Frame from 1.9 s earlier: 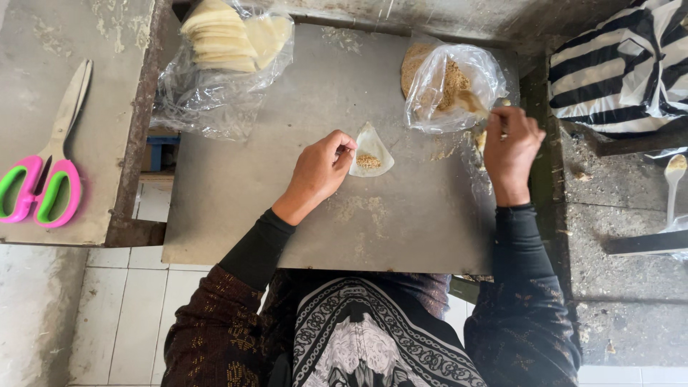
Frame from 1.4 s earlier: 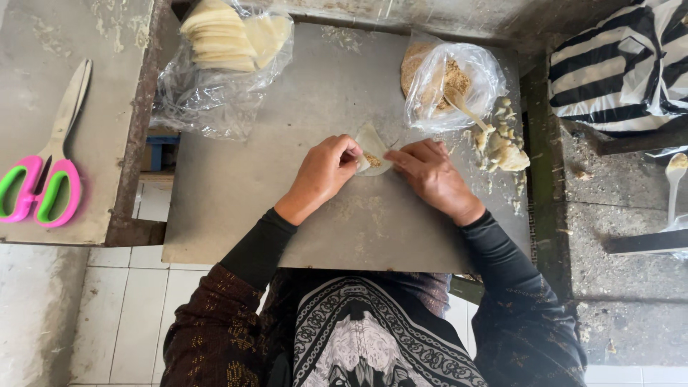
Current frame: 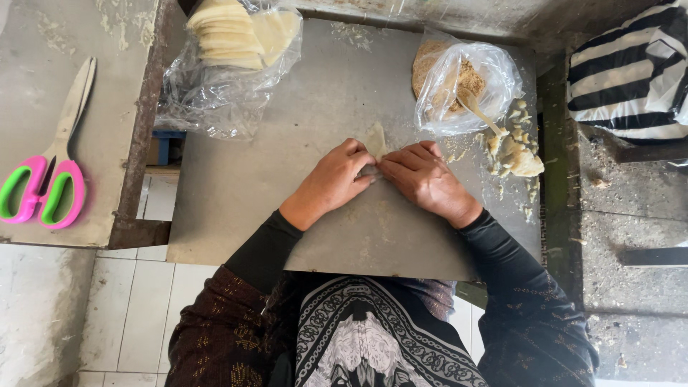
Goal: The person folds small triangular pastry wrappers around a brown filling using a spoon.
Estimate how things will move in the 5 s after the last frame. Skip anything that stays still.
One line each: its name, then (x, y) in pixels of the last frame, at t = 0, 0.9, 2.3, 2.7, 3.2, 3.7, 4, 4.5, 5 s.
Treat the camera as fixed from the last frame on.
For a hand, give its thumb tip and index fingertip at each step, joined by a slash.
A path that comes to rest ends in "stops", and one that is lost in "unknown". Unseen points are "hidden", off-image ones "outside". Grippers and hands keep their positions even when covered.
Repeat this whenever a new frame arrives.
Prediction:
pastry wrapper with brown filling: (375, 154) (377, 154) (378, 158) (375, 158) (377, 158) (376, 156) (375, 144) (379, 134) (382, 125)
left hand: (370, 178)/(370, 163) (371, 169)/(370, 162) (370, 166)/(367, 161) (369, 159)/(364, 156) (371, 155)/(364, 152) (370, 154)/(364, 151) (367, 142)/(366, 137) (364, 139)/(366, 134) (370, 133)/(375, 126)
right hand: (388, 177)/(380, 162) (384, 174)/(383, 162) (378, 172)/(380, 164) (378, 169)/(380, 160) (382, 164)/(383, 154) (390, 162)/(386, 152) (398, 160)/(387, 133) (407, 138)/(393, 111) (391, 126)/(389, 117)

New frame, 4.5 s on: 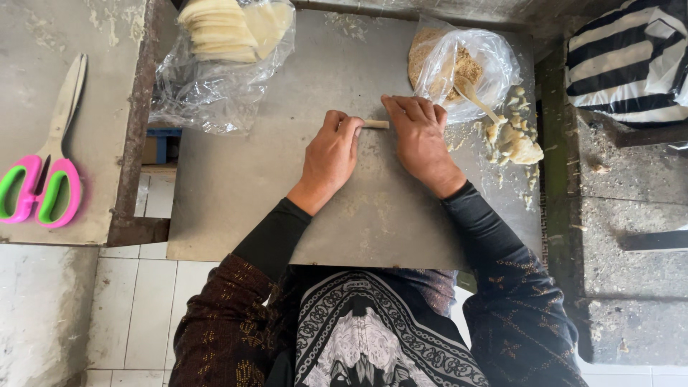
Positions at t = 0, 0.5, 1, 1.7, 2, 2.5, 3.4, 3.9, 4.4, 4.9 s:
pastry wrapper with brown filling: (372, 124) (374, 114) (564, 14) hidden hidden hidden hidden hidden hidden hidden
clear plastic bag of pastry wrappers: (221, 60) (221, 60) (221, 60) (221, 60) (221, 60) (211, 46) (226, 48) (230, 44) (234, 39) (238, 45)
small stack of triangular pastry wrappers: (271, 26) (271, 26) (271, 26) (271, 26) (271, 26) (271, 26) (271, 26) (271, 26) (271, 26) (273, 4)
left hand: (358, 130)/(359, 124) (363, 123)/(367, 116) (335, 117)/(338, 108) (357, 123)/(357, 118) (262, 148)/(252, 151) (216, 117)/(205, 98) (237, 93)/(244, 76) (261, 59)/(254, 31) (273, 39)/(268, 31) (280, 30)/(275, 23)
right hand: (402, 127)/(386, 100) (384, 115)/(382, 106) (576, 43)/(581, 37) (393, 196)/(385, 182) (382, 199)/(375, 190) (382, 191)/(375, 181) (384, 188)/(379, 179) (386, 187)/(382, 178) stops

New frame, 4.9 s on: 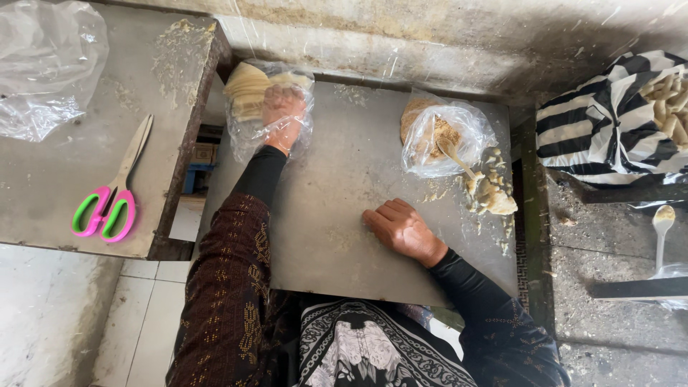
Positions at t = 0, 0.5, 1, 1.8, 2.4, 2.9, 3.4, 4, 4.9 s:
clear plastic bag of pastry wrappers: (263, 110) (260, 113) (249, 135) (254, 146) (254, 155) (254, 155) (260, 131) (253, 124) (253, 124)
small stack of triangular pastry wrappers: (291, 87) (299, 98) (309, 125) (301, 169) (216, 280) (364, 274) (371, 241) (379, 211) (371, 181)
left hand: (298, 98)/(295, 92) (294, 98)/(295, 90) (283, 137)/(287, 121) (274, 164)/(272, 142) (200, 282)/(204, 264) (351, 259)/(352, 244) (289, 155)/(282, 125) (320, 155)/(311, 148) (358, 164)/(353, 164)
right hand: (373, 225)/(368, 216) (374, 226)/(369, 218) (376, 227)/(371, 218) (379, 220)/(376, 214) (372, 228)/(371, 213) (346, 263)/(342, 238) (356, 223)/(351, 219) (378, 201)/(370, 188) (388, 183)/(391, 171)

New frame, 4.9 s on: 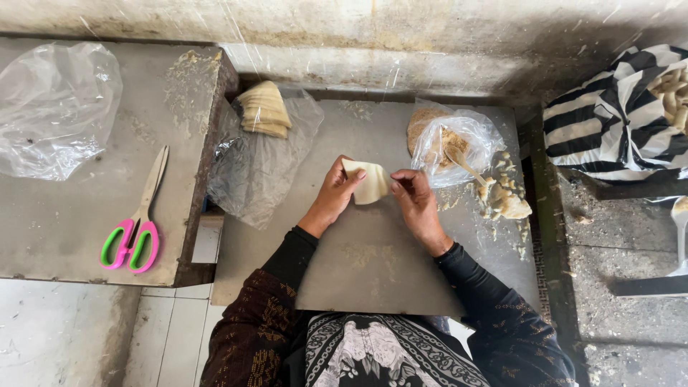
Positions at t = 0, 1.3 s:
small stack of triangular pastry wrappers: (368, 182) (371, 198)
left hand: (363, 171)/(358, 171) (374, 190)/(367, 189)
right hand: (393, 187)/(395, 176) (382, 201)/(386, 179)

